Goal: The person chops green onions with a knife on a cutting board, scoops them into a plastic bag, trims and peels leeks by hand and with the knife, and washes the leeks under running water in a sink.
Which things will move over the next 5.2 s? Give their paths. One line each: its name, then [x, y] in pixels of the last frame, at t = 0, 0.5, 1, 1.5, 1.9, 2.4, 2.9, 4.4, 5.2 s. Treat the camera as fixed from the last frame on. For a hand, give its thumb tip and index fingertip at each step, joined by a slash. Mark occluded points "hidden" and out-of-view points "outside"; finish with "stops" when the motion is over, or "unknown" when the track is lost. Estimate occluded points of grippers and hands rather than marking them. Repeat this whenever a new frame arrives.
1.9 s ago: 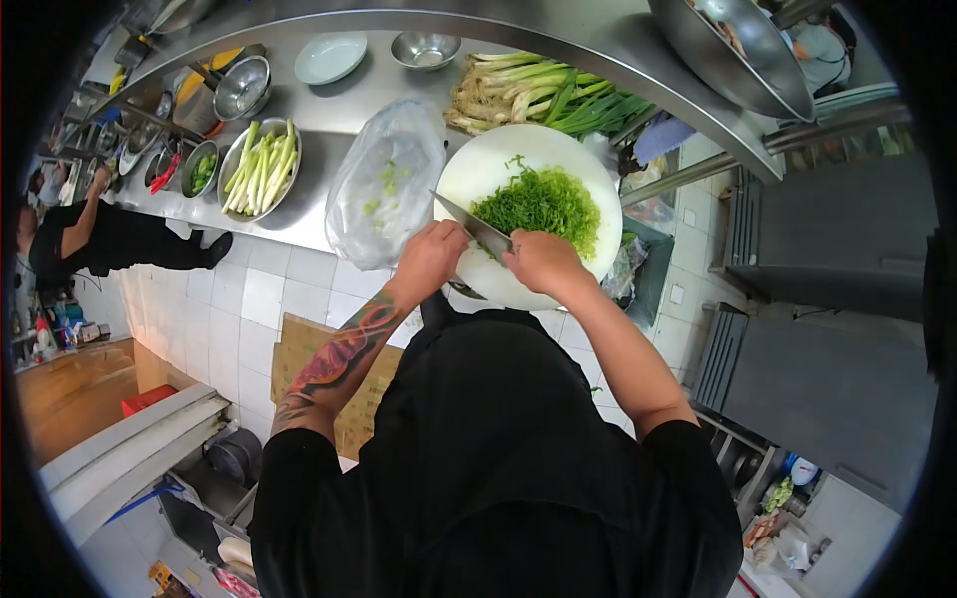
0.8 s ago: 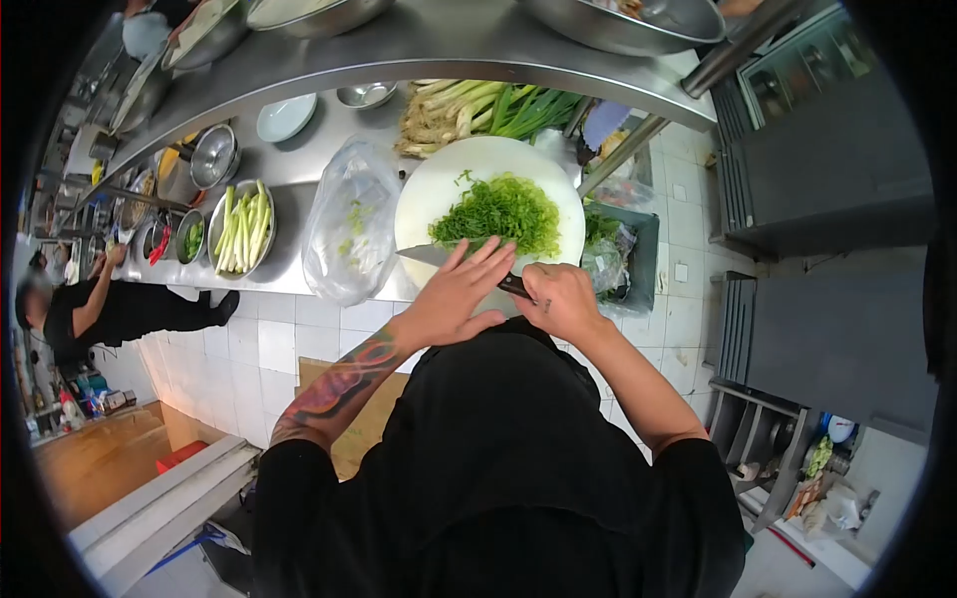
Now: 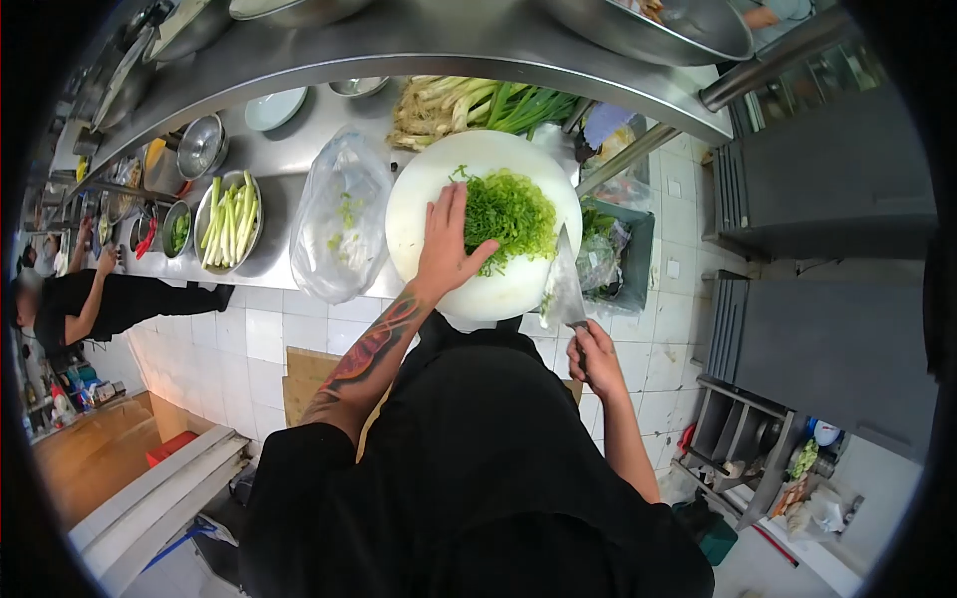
chef's knife with dark handle: [567, 292] [509, 275] [488, 269] [454, 247] [564, 252] [516, 233] [525, 258] [516, 202] [573, 270]
pile of chopped green onions: [505, 217] [509, 208] [500, 207] [498, 208] [498, 208] [487, 219] [499, 242] [328, 214] [328, 214]
left hand: [495, 239]/[463, 183] [525, 233]/[515, 209] [490, 214]/[485, 203] [341, 208]/[323, 184] [342, 205]/[344, 194] [474, 176]/[468, 148] [509, 240]/[515, 205] [388, 181]/[389, 169] [440, 210]/[428, 181]
right hand: [578, 324]/[572, 328] [500, 287]/[499, 288] [483, 287]/[480, 282] [478, 282]/[475, 271] [568, 273]/[572, 251] [524, 274]/[534, 253] [517, 296]/[516, 295] [534, 244]/[531, 219] [584, 301]/[580, 299]

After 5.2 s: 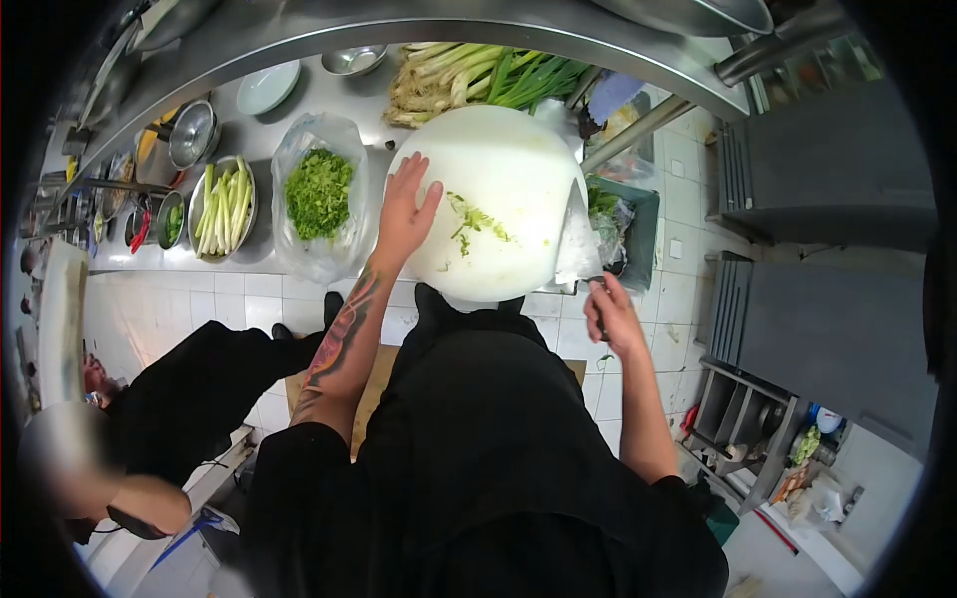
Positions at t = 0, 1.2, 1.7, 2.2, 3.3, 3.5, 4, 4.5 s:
chef's knife with dark handle: [579, 248] [533, 216] [553, 224] [537, 214] [566, 223] [593, 220] [521, 221] [466, 211]
single leek stalk: hidden hidden hidden hidden [448, 121] [479, 184] [446, 217] [434, 234]
green leafy leek top: hidden hidden hidden hidden [507, 86] [547, 129] [533, 158] [518, 165]
left hand: [440, 187]/[427, 157] [362, 199]/[351, 176] [390, 214]/[390, 186] [439, 102]/[443, 95] [439, 134]/[437, 131] [460, 205]/[463, 202] [434, 250]/[408, 232] [417, 270]/[411, 262]
right hand: [591, 280]/[586, 279] [533, 251]/[532, 240] [561, 262]/[558, 249] [548, 258]/[554, 239] [575, 267]/[577, 247] [594, 268]/[590, 251] [541, 271]/[539, 248] [488, 247]/[491, 234]

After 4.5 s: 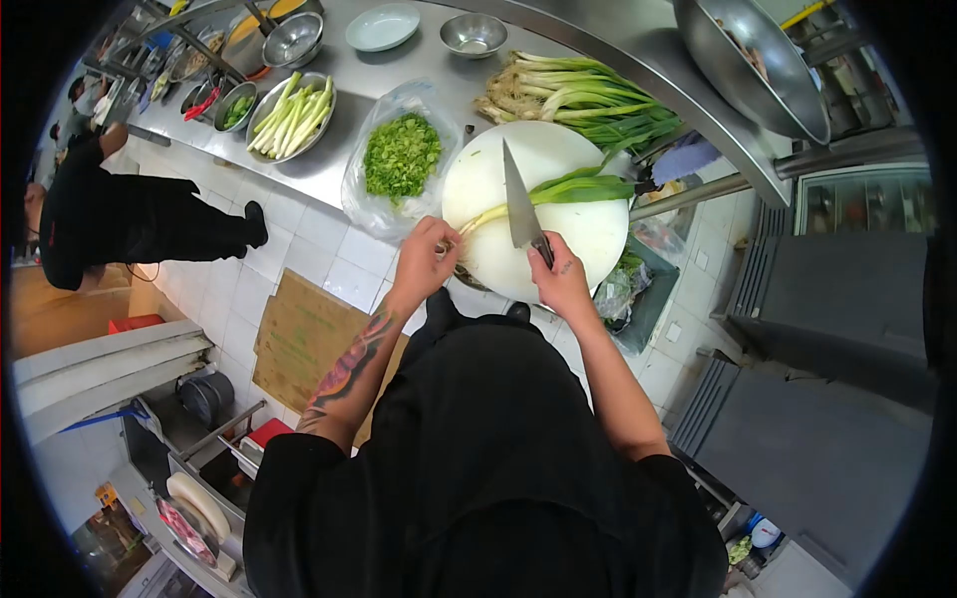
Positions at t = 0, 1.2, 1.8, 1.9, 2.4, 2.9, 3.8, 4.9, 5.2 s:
chef's knife with dark handle: [523, 209] [459, 204] [547, 230] [543, 228] [659, 255] [563, 215] [539, 242] [548, 256] [548, 256]
single leek stalk: [487, 217] [487, 214] [501, 203] [498, 214] [506, 213] [525, 199] [436, 194] [641, 236] [673, 269]
green leafy leek top: [583, 188] [572, 186] [586, 160] [589, 150] [577, 156] [579, 150] [586, 166] stops
left hand: [459, 243]/[456, 233] [454, 252]/[449, 251] [461, 238]/[452, 235] [455, 240]/[445, 237] [600, 284]/[601, 267] [511, 205]/[514, 185] [422, 177]/[429, 169] [620, 202]/[627, 197] [648, 227]/[655, 209]
right hand: [531, 248]/[536, 238] [468, 245]/[475, 228] [563, 265]/[566, 257] [563, 263]/[565, 258] [672, 305]/[677, 288] [589, 254]/[596, 249] [567, 291]/[566, 265] [702, 301]/[697, 298] [693, 299]/[690, 278]

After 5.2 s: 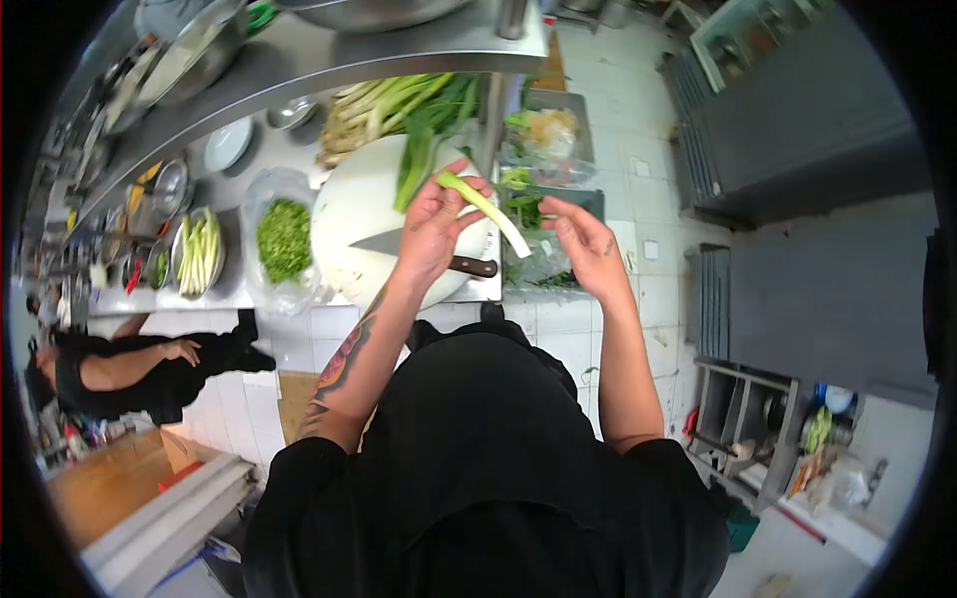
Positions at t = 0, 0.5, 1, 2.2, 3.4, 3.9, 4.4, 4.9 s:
chef's knife with dark handle: [440, 260] [440, 260] [429, 244] [502, 239] [536, 272] [508, 247] [451, 253] [426, 242]
single leek stalk: [486, 208] [182, 275] hidden hidden hidden hidden hidden hidden
green leafy leek top: [417, 158] [417, 158] [417, 158] [416, 153] [437, 178] stops
pair of leeks: hidden hidden hidden hidden hidden [376, 131] [360, 186] [327, 223]
left hand: [455, 184]/[464, 160] [174, 268]/[165, 263] [313, 268]/[312, 256] [416, 193]/[397, 160] [381, 113]/[372, 117] [360, 127]/[361, 127] [335, 265]/[329, 262] [349, 295]/[331, 293]
right hand: [555, 219]/[548, 199] [548, 276]/[551, 264] [444, 271]/[443, 242] [514, 273]/[516, 261] [530, 309]/[536, 298] [525, 279]/[525, 262] [475, 284]/[473, 261] [435, 275]/[431, 251]

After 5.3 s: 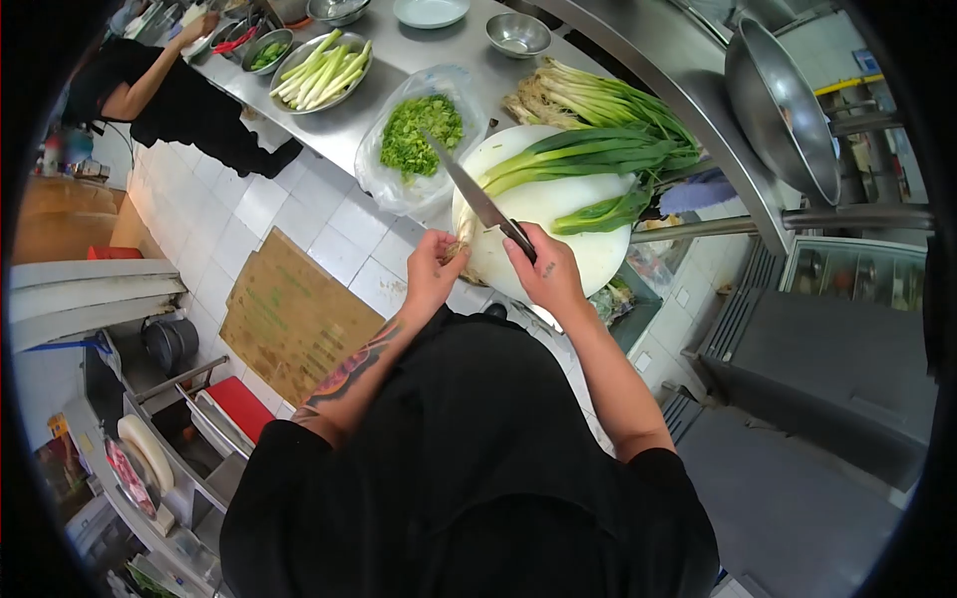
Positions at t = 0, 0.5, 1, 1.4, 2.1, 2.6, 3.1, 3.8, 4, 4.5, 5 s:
chef's knife with dark handle: [481, 202] [442, 196] [557, 177] [572, 260] [565, 251] [537, 165] [527, 193] [544, 247] stops
pair of leeks: [505, 173] [502, 169] [516, 172] [520, 165] [531, 163] [512, 195] [480, 203] [720, 307] [726, 320] [742, 341] [738, 336]
left hand: [468, 245]/[454, 239] [465, 240]/[454, 239] [537, 292]/[534, 278] [476, 226]/[484, 209] [495, 184]/[499, 155] [491, 216]/[490, 187] [475, 212]/[471, 191] [682, 295]/[694, 258] [698, 281]/[700, 262] [705, 324]/[717, 300] [725, 286]/[722, 299]
right hand: [508, 242]/[514, 227] [487, 237]/[494, 220] [599, 232]/[603, 210] [587, 301]/[590, 294] [578, 291]/[586, 281] [555, 205]/[564, 197] [547, 220]/[555, 211] [683, 289]/[677, 283] [708, 317]/[702, 305] [717, 318]/[710, 315] [712, 347]/[703, 355]

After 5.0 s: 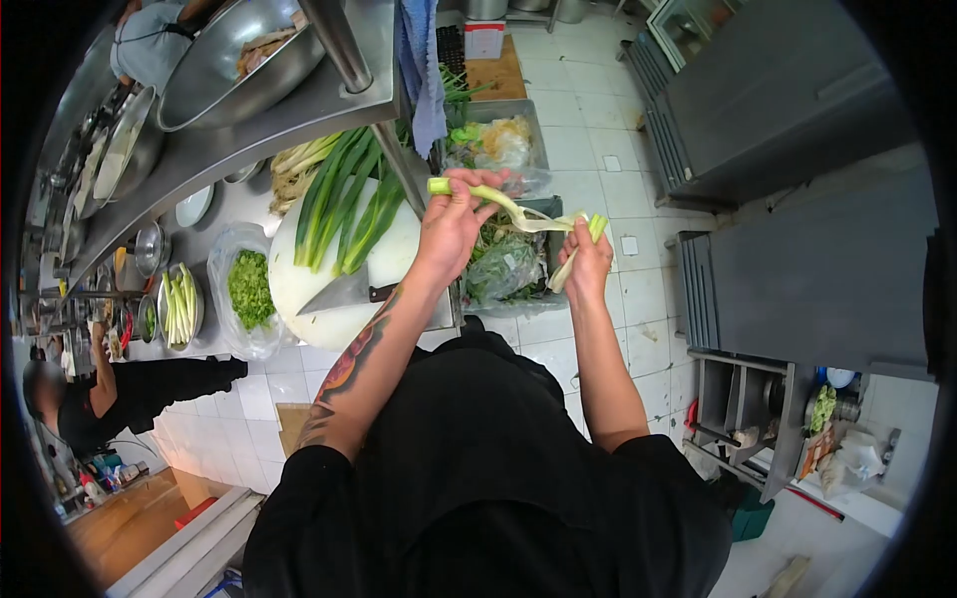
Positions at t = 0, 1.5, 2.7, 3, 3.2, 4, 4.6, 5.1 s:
pair of leeks: [505, 205] [512, 225] [508, 234] [498, 219] [498, 225] [507, 252] [449, 267] [318, 419]
left hand: [458, 174]/[481, 182] [461, 147]/[497, 143] [510, 169]/[524, 195] [453, 138]/[498, 149] [460, 152]/[490, 168] [525, 206]/[526, 201] [438, 214]/[450, 205] [310, 369]/[319, 352]
right hand: [578, 211]/[578, 227] [512, 236]/[509, 232] [509, 258]/[507, 263] [517, 246]/[516, 244] [528, 238]/[533, 243] [530, 230]/[516, 234] [543, 217]/[563, 199] [352, 401]/[349, 394]

